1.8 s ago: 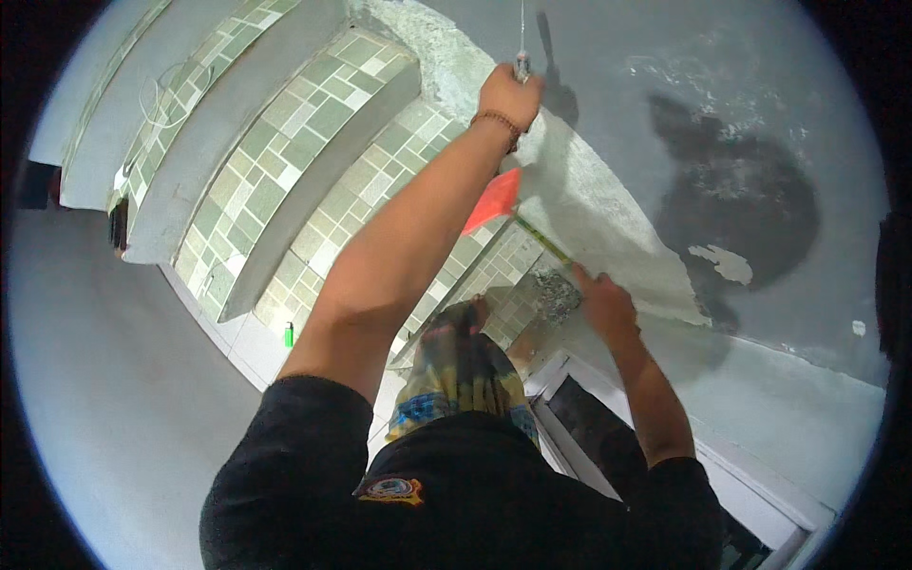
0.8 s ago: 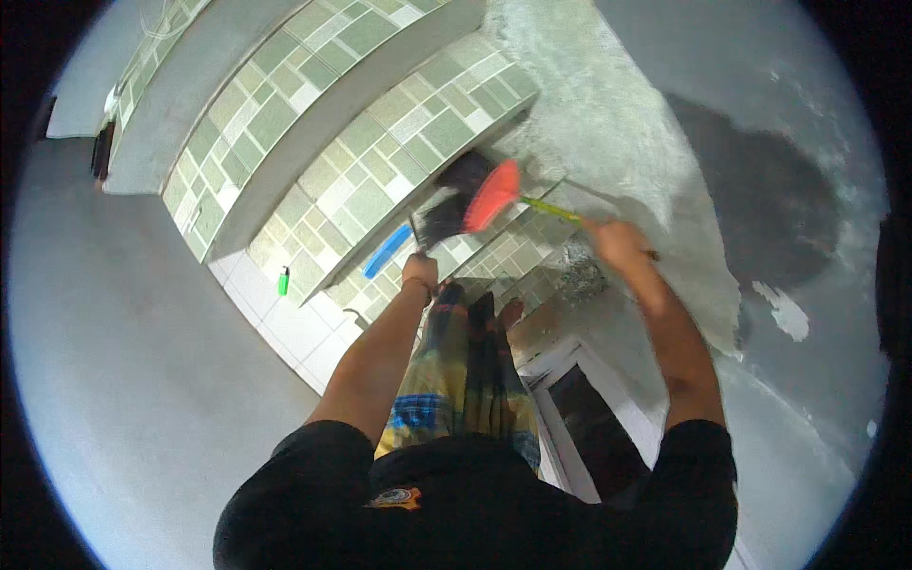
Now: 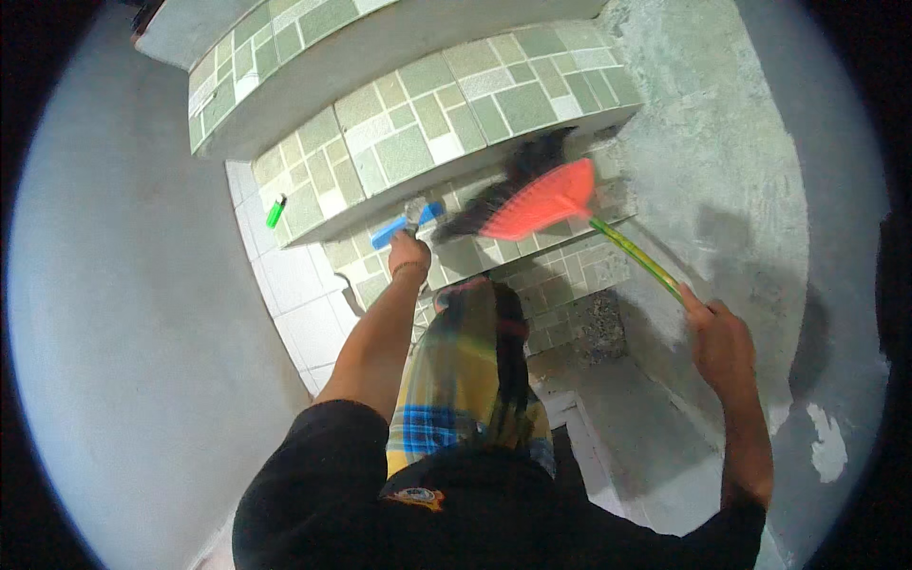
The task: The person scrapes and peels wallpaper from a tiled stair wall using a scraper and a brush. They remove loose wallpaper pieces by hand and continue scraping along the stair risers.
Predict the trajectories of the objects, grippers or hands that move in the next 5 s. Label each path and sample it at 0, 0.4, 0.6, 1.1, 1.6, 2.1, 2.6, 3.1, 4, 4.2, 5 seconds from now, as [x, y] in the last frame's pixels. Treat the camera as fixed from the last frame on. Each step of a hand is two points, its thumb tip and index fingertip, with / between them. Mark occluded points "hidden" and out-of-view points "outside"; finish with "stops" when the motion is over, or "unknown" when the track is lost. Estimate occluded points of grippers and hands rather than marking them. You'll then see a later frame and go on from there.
red broom with black bristles and green handle: [576, 209] [636, 235] [702, 234] [710, 207] [678, 164] [654, 93] [645, 92] [646, 95] [584, 237] [628, 224] [655, 235]
metal scraper: [412, 225] [408, 255] [425, 182] [514, 117] [537, 201] [527, 228] [523, 230] [548, 230] [521, 263] [516, 273] [533, 276]
left hand: [414, 241]/[403, 239] [410, 273]/[399, 269] [427, 206]/[414, 203] [505, 134]/[496, 135] [529, 216]/[519, 216] [525, 244]/[511, 244] [523, 247]/[510, 247] [548, 246]/[532, 242] [517, 277]/[504, 276] [513, 290]/[501, 287] [532, 288]/[520, 283]
right hand: [695, 323]/[681, 286] [741, 354]/[734, 324] [775, 394]/[779, 362] [736, 394]/[746, 362] [727, 305]/[728, 272] [712, 221]/[707, 182] [708, 240]/[703, 198] [714, 221]/[705, 185] [696, 355]/[687, 323] [696, 313]/[686, 284] [699, 331]/[695, 298]

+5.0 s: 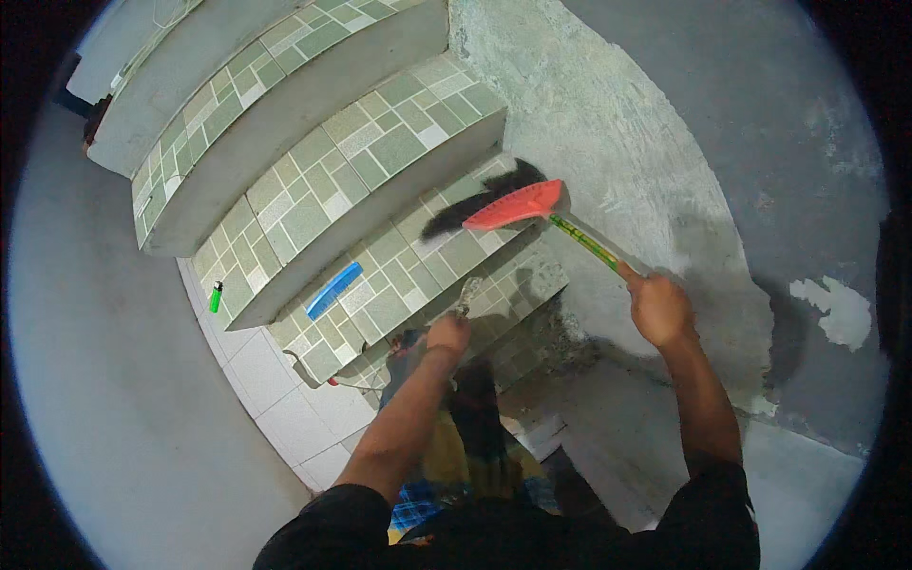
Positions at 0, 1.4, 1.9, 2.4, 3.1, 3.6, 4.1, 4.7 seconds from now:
red broom with black bristles and green handle: [544, 211] [547, 217] [525, 233] [537, 212] [537, 209] [559, 224] [578, 243] [540, 232]
right hand: [631, 282]/[613, 253] [636, 283]/[620, 262] [628, 301]/[612, 278] [614, 283]/[603, 259] [625, 280]/[610, 255] [673, 318]/[657, 291] [689, 341]/[674, 314] [642, 311]/[627, 288]

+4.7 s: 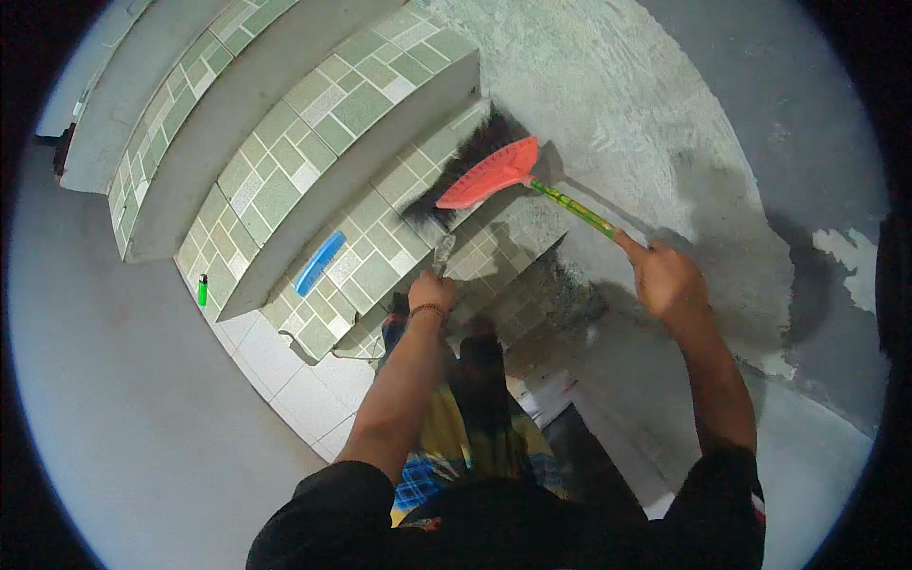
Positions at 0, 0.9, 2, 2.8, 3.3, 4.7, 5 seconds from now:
red broom with black bristles and green handle: [523, 177] [557, 237] [530, 225] [592, 273] [587, 255] [596, 283] [552, 262]
right hand: [646, 261]/[627, 235] [652, 298]/[632, 275] [618, 291]/[604, 270] [666, 339]/[653, 317] [676, 342]/[661, 313] [655, 331]/[641, 308] [644, 345]/[630, 320]

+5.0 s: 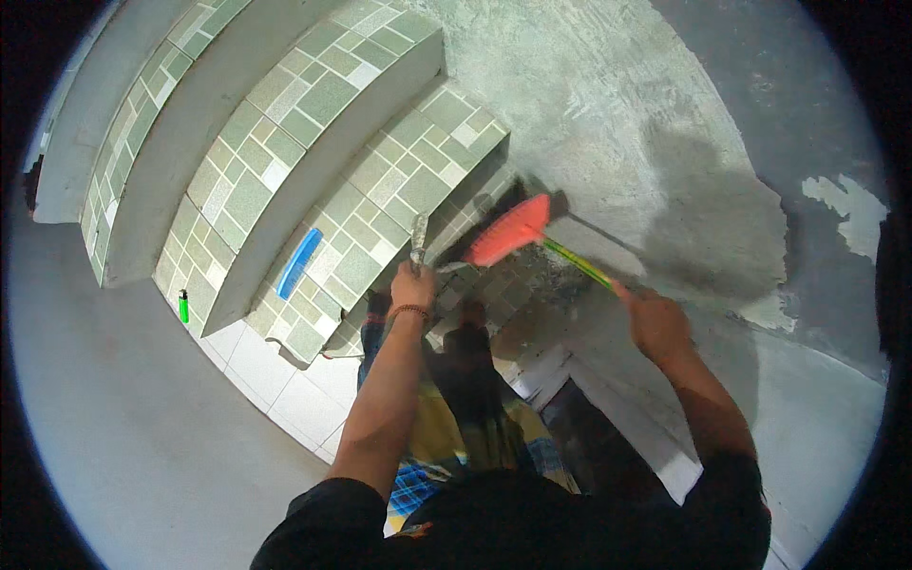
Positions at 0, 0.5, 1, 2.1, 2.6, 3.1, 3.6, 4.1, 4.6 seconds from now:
red broom with black bristles and green handle: [536, 235] [509, 211] [505, 235] [537, 195] [494, 162] [316, 290] [397, 165] [461, 110] [533, 232]
metal scraper: [418, 251] [420, 245] [409, 242] [338, 259] [324, 292] [307, 397] [296, 403] [296, 329] [305, 327]
blue comb: [298, 264] [298, 264] [298, 264] [298, 264] [298, 294] [292, 313] stops
left hand: [425, 265]/[414, 267] [424, 263]/[414, 266] [415, 258]/[404, 261] [348, 278]/[336, 278] [319, 315]/[313, 296] [306, 417]/[307, 403] [298, 423]/[297, 417] [294, 354]/[289, 349] [309, 348]/[303, 339]
right hand: [640, 310]/[622, 287] [620, 274]/[601, 256] [602, 284]/[581, 264] [662, 272]/[642, 245] [638, 254]/[619, 225] [489, 233]/[442, 236] [601, 195]/[561, 164] [598, 220]/[577, 185] [623, 326]/[607, 297]

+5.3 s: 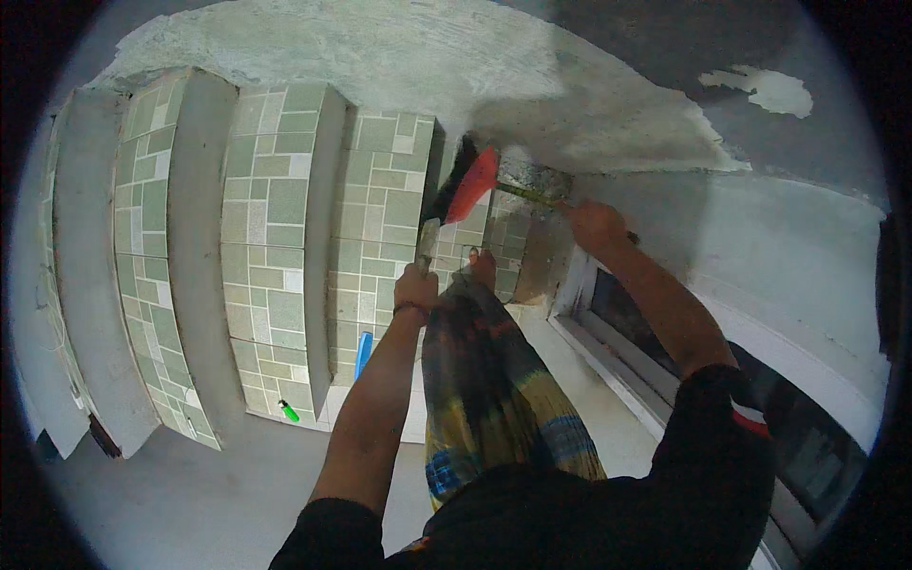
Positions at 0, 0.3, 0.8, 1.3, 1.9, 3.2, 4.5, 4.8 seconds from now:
red broom with black bristles and green handle: [492, 184] [568, 190] [492, 235] [496, 227] [546, 243] [545, 249] [533, 284] [557, 271]
metal scraper: [425, 255] [401, 294] [426, 267] [423, 296] [426, 282] [452, 264] [428, 274] [434, 280]
left hand: [432, 272]/[418, 276] [413, 310]/[402, 312] [434, 285]/[422, 287] [438, 306]/[433, 315] [432, 295]/[425, 304] [455, 276]/[449, 280] [436, 298]/[425, 291] [446, 294]/[431, 292]
right hand: [586, 223]/[571, 209] [629, 244]/[620, 227] [519, 282]/[516, 281] [515, 272]/[512, 264] [575, 343]/[579, 319] [571, 275]/[572, 276] [589, 313]/[592, 314] [601, 284]/[602, 282]

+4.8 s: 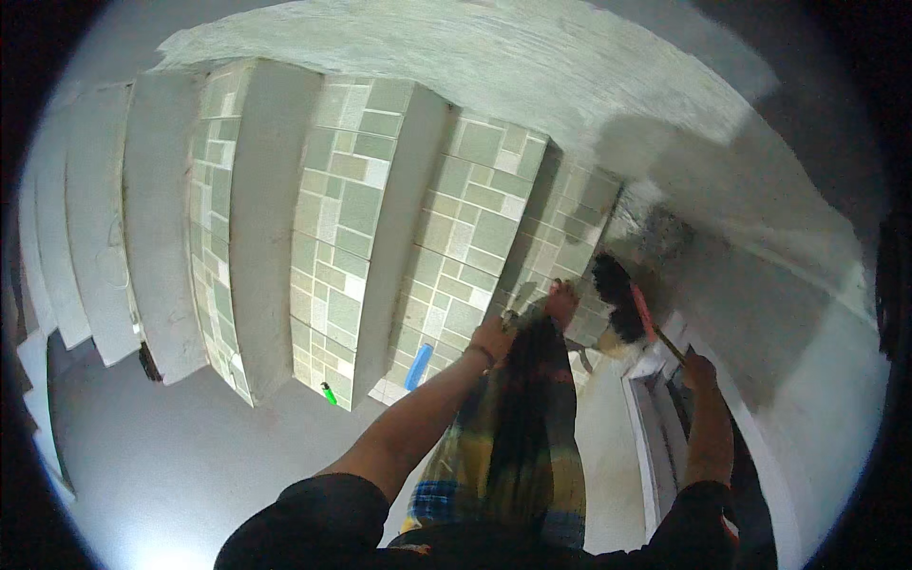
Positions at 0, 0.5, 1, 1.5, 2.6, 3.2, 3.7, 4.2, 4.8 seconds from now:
red broom with black bristles and green handle: [650, 326] [661, 307] [669, 300] stops
metal scraper: [510, 313] [529, 306] [430, 236] [393, 213] [199, 109] [199, 118] [196, 119] [175, 138] [165, 109]
left hand: [517, 334]/[504, 324] [532, 320]/[524, 326] [388, 270]/[392, 232] [214, 195]/[200, 185] [148, 255]/[139, 260] [148, 262]/[133, 253] [144, 296]/[134, 284] [181, 146]/[187, 124] [162, 85]/[187, 71]
right hand: [684, 367]/[686, 364] [630, 331]/[627, 320] [433, 276]/[444, 245] [398, 240]/[406, 239] [195, 140]/[201, 126] [196, 154]/[211, 128] [191, 149]/[209, 128] [174, 169]/[180, 131] [146, 122]/[166, 89]

